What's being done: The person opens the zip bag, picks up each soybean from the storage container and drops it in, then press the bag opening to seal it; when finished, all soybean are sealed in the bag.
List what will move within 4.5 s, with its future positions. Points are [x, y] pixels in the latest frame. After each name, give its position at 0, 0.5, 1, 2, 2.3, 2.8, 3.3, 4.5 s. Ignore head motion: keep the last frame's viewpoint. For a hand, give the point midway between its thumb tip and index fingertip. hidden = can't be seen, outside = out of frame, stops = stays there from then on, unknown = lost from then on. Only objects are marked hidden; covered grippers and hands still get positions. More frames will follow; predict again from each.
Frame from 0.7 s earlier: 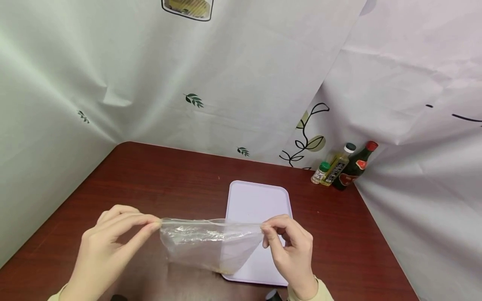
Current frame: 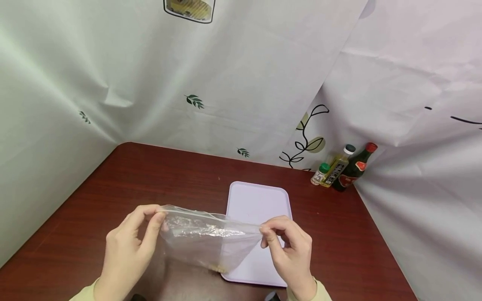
clear plastic zip bag: [205, 241] [200, 242] [199, 246] [209, 231] [201, 246] [210, 236] [211, 245] [209, 247]
left hand: [158, 216] [152, 216] [150, 216] [163, 232] [158, 229] [167, 231] [170, 238] [166, 228]
right hand: [259, 233] [256, 234] [256, 234] [266, 224] [264, 224] [272, 219] [275, 217] [269, 220]

